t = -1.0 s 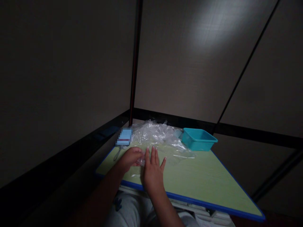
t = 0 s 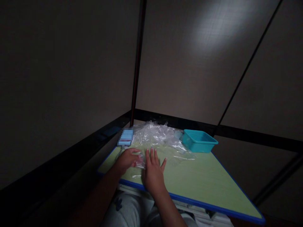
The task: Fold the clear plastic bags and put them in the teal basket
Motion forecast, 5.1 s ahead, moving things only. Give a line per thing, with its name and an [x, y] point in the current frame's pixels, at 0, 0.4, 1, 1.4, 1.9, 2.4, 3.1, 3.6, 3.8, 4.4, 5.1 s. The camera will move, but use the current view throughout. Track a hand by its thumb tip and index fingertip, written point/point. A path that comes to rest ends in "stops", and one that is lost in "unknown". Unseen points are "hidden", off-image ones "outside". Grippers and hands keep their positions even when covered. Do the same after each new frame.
clear plastic bag: [143, 163] [148, 164] [148, 167] [148, 167] [142, 164] [142, 166] [138, 162] [137, 163] [137, 163] [139, 162] [147, 165]
left hand: [144, 156]/[141, 152] [145, 158]/[145, 152] [140, 171]/[141, 162] [140, 178]/[141, 164] [132, 169]/[134, 156] [138, 179]/[137, 166] [133, 183]/[138, 172] [134, 183]/[138, 171] [133, 183]/[137, 171] [131, 164]/[133, 156] [138, 158]/[138, 154]
right hand: [149, 168]/[148, 150] [157, 172]/[155, 153] [158, 173]/[156, 154] [158, 172]/[159, 154] [155, 176]/[142, 165] [157, 176]/[145, 160] [145, 173]/[137, 163] [143, 174]/[134, 167] [143, 175]/[134, 166] [138, 181]/[134, 166] [147, 194]/[146, 170]

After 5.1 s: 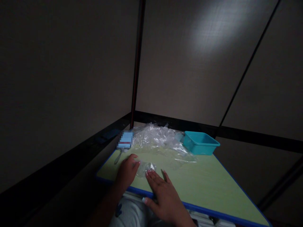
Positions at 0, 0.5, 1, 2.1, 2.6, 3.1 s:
right hand: [147, 200]/[146, 173] [145, 206]/[146, 174] unknown

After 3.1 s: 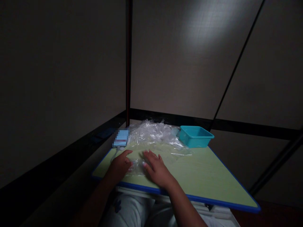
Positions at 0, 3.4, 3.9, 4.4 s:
left hand: [132, 162]/[132, 153] [130, 157]/[130, 152] [133, 159]/[133, 160] [134, 163]/[133, 162]
right hand: [145, 168]/[144, 154] [140, 153]/[142, 159] unknown

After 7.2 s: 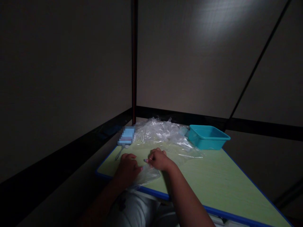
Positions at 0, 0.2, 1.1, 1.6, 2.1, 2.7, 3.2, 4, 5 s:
clear plastic bag: [148, 174] [148, 174] [149, 164] [146, 162] [146, 162] [146, 161] [149, 161] [157, 164] [172, 164]
left hand: [140, 167]/[137, 171] [138, 167]/[135, 172] [144, 177]/[147, 168] [136, 178]/[139, 172] [135, 181]/[140, 173] [135, 182]/[138, 171] [136, 185]/[140, 172] [134, 180]/[138, 168] [161, 166]/[161, 154]
right hand: [146, 161]/[151, 166] [146, 161]/[151, 166] [153, 154]/[156, 157] [157, 160]/[155, 154] [154, 178]/[150, 171] [154, 180]/[150, 171] [158, 177]/[157, 161] [181, 171]/[182, 163] [184, 149]/[180, 153]

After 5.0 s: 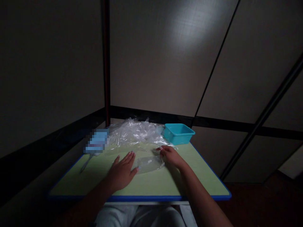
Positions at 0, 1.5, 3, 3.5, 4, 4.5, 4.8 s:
left hand: [137, 168]/[137, 155] [139, 175]/[143, 154] unknown
right hand: [159, 147]/[156, 151] [155, 163]/[156, 162] [159, 165]/[160, 165] [163, 163]/[159, 161] [160, 154]/[162, 160] [163, 169]/[165, 165] [165, 171]/[168, 169]

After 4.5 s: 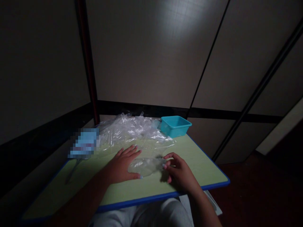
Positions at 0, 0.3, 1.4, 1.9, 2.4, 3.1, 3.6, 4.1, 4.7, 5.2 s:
clear plastic bag: [146, 166] [147, 168] [147, 167] [147, 168] [144, 169] [143, 169] [146, 168] [149, 166] [145, 168] [140, 169]
right hand: [165, 165]/[166, 161] [167, 167]/[169, 164] [162, 157]/[166, 162] [163, 159]/[166, 164] [160, 163]/[160, 156] [148, 173]/[149, 158] [155, 171]/[157, 156] stops

